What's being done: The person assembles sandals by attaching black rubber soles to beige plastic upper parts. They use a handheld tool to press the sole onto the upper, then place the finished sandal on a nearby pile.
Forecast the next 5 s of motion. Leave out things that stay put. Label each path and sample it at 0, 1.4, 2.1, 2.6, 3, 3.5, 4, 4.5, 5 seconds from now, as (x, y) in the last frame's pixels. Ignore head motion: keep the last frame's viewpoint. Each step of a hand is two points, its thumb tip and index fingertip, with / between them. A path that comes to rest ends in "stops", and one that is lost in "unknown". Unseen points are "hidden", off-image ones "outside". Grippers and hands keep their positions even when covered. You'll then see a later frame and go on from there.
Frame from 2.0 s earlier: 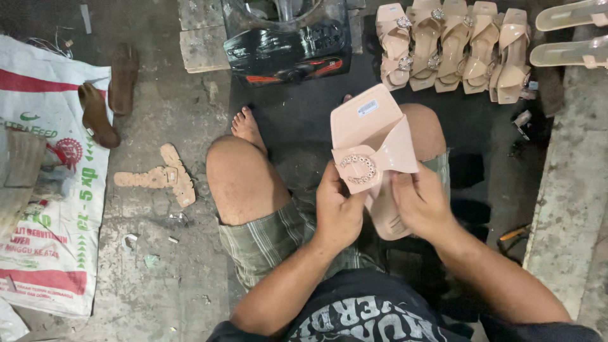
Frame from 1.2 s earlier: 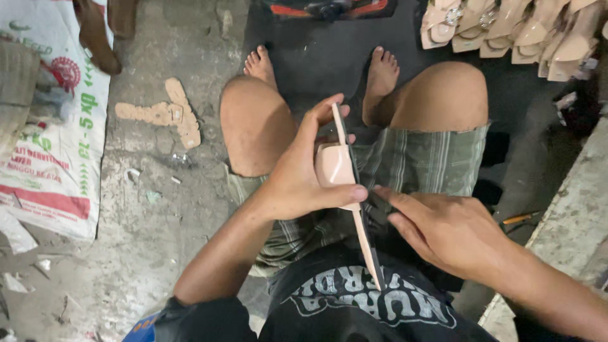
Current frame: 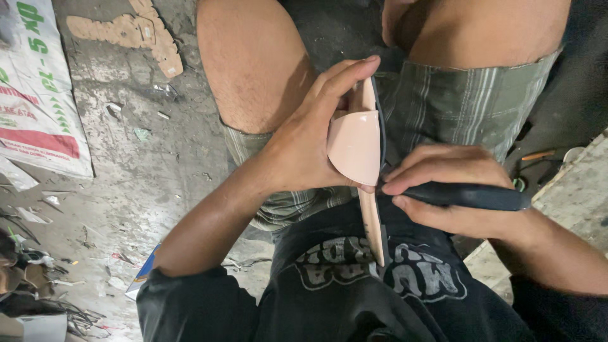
beige sandal with wide strap and round buckle: (363, 161) (382, 194) (389, 197) (388, 187) (359, 216) (357, 220) (368, 210) (353, 179) (358, 189)
black-handled hammer tool: (461, 196) (496, 209) (524, 212) (491, 215) (437, 235) (433, 244) (435, 233) (433, 237) (439, 245)
left hand: (373, 194)/(366, 66) (393, 219)/(401, 168) (408, 206)/(415, 175) (392, 226)/(416, 145) (364, 243)/(384, 201) (365, 249)/(384, 220) (381, 232)/(388, 181) (361, 227)/(349, 145) (366, 249)/(374, 178)
right hand: (404, 203)/(395, 188) (432, 225)/(428, 216) (445, 222)/(445, 210) (436, 228)/(435, 220) (392, 244)/(392, 239) (394, 253)/(391, 247) (385, 243)/(389, 207) (384, 243)/(385, 225) (393, 250)/(390, 242)

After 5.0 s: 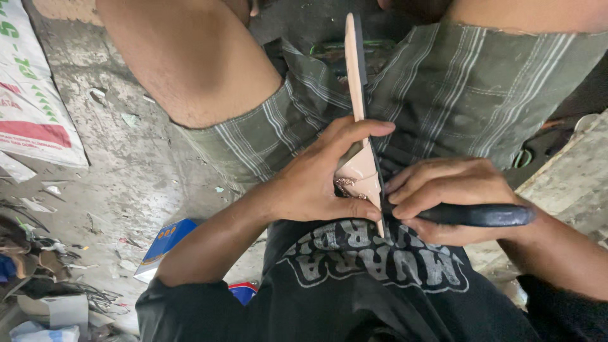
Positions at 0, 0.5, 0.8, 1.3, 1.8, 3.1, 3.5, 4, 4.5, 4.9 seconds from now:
beige sandal with wide strap and round buckle: (363, 143) (361, 138) (361, 130) (372, 114) (370, 125) outside outside outside outside outside
black-handled hammer tool: (470, 215) (475, 206) (464, 201) (486, 184) (475, 187) hidden (467, 134) stops
left hand: (375, 221)/(384, 126) (377, 225)/(392, 138) (371, 217)/(384, 158) (371, 181)/(394, 123) (370, 195)/(381, 161) (391, 79)/outside outside outside outside outside
right hand: (411, 222)/(407, 212) (413, 224)/(410, 211) (397, 213)/(399, 204) (425, 206)/(423, 193) (416, 195)/(420, 185) (468, 129)/(520, 88) outside unknown

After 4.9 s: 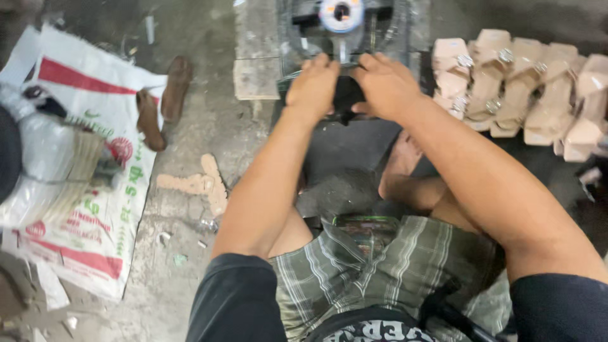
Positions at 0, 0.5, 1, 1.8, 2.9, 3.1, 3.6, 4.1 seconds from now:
black rubber sole: (346, 93) (343, 84) (350, 78) (356, 11) (317, 44) (360, 128) (418, 264) (442, 252)
beige sandal upper with slotted strap and jewelled ring: hidden outside outside outside outside outside outside (552, 94)
left hand: (325, 109)/(335, 69) (326, 92)/(328, 88) (345, 108)/(315, 110) (327, 68)/(309, 18) (301, 77)/(282, 57) (319, 177)/(322, 147) (388, 246)/(383, 237) (491, 189)/(544, 134)
right hand: (355, 111)/(351, 74) (353, 103)/(356, 78) (361, 88)/(376, 66) (371, 34)/outside (581, 86)/(585, 86) outside outside (588, 170)/(599, 160)

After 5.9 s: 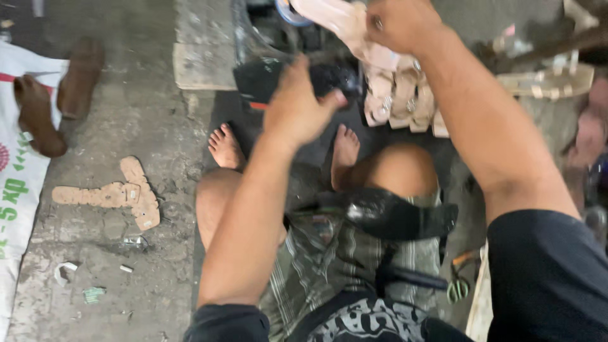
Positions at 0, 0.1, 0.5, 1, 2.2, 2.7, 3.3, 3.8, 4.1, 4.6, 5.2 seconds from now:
black rubber sole: (389, 215) (389, 215) (439, 228) (508, 246) (385, 288) (386, 292) (356, 272) (391, 264) (390, 262) (395, 256) (370, 265)
beige sandal upper with slotted strap and jewelled ring: (347, 24) (351, 42) (367, 175) (362, 274) (356, 286) (360, 288) (369, 249) (373, 239) (366, 242) (385, 222) (366, 233)
left hand: (339, 88)/(289, 44) (315, 63)/(253, 24) (348, 139)/(344, 102) (341, 245)/(340, 203) (355, 277)/(367, 232) (374, 284)/(372, 237) (318, 251)/(323, 230) (381, 305)/(376, 266) (388, 295)/(384, 281) (393, 236)/(389, 215) (355, 255)/(349, 254)
right hand: (354, 36)/(362, 22) (366, 55)/(370, 45) (427, 231)/(432, 202) (534, 243)/(536, 236) (390, 264)/(392, 243) (394, 274)/(392, 250) (403, 312)/(398, 281) (417, 231)/(423, 222) (409, 232)/(422, 221) (414, 234)/(426, 215) (406, 244)/(414, 241)

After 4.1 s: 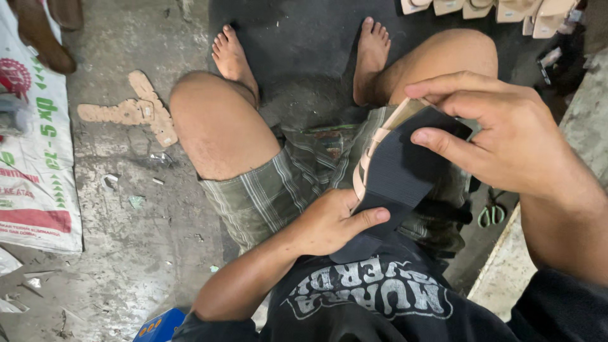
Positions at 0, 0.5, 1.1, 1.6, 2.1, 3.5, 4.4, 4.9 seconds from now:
black rubber sole: (399, 181) (402, 175) (372, 184) (353, 149) (338, 139) (396, 142) (497, 136) (445, 116)
beige sandal upper with slotted strap and jewelled ring: (372, 157) (393, 131) (371, 145) (344, 181) (347, 161) (399, 154) (469, 126) (422, 188)
left hand: (387, 216)/(389, 202) (393, 144)/(393, 117) (339, 168)/(333, 167) (246, 139)/(234, 103) (370, 171)/(381, 136) (367, 150)/(376, 128) (449, 251)/(454, 220) (407, 220)/(395, 183)
right hand: (418, 139)/(440, 125) (422, 140)/(442, 112) (415, 157)/(427, 153) (412, 180)/(420, 148) (387, 169)/(396, 146) (444, 153)/(437, 142) (482, 250)/(489, 208) (425, 196)/(425, 157)

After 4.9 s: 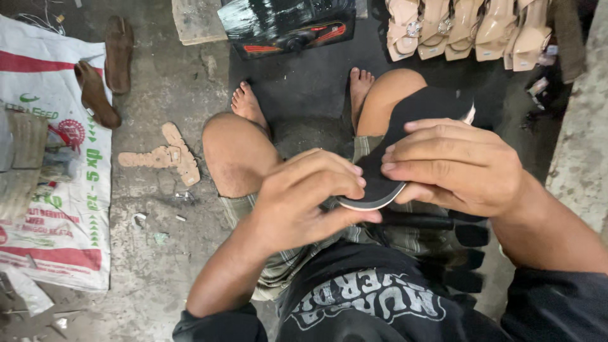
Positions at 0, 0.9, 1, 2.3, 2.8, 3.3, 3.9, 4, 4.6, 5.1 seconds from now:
black-handled hammer tool: (418, 221) (418, 221) (418, 221) (418, 221) (418, 221) (418, 221) (418, 221) (380, 207) (393, 231) (396, 230)
black rubber sole: (404, 138) (385, 130) (381, 139) hidden hidden hidden (338, 184) (334, 194) (323, 206) (328, 207)
beige sandal upper with slotted strap and jewelled ring: (389, 195) (373, 165) (387, 155) (364, 87) (366, 138) (357, 137) (319, 180) (317, 191) (310, 208) (312, 208)
left hand: (381, 222)/(364, 190) (368, 172)/(362, 156) (365, 173)/(360, 156) (354, 125)/(348, 100) (352, 138)/(357, 123) (335, 136)/(340, 122) (329, 183)/(295, 114) (324, 202)/(295, 130) (330, 240)/(303, 163) (331, 234)/(304, 167)
right hand: (396, 202)/(390, 170) (380, 164)/(379, 146) (386, 161)/(384, 139) (383, 99)/(374, 100) (399, 127)/(397, 121) (396, 134)/(408, 131) (386, 235)/(359, 211) (398, 235)/(366, 215) (361, 250)/(354, 240) (356, 248)/(348, 238)

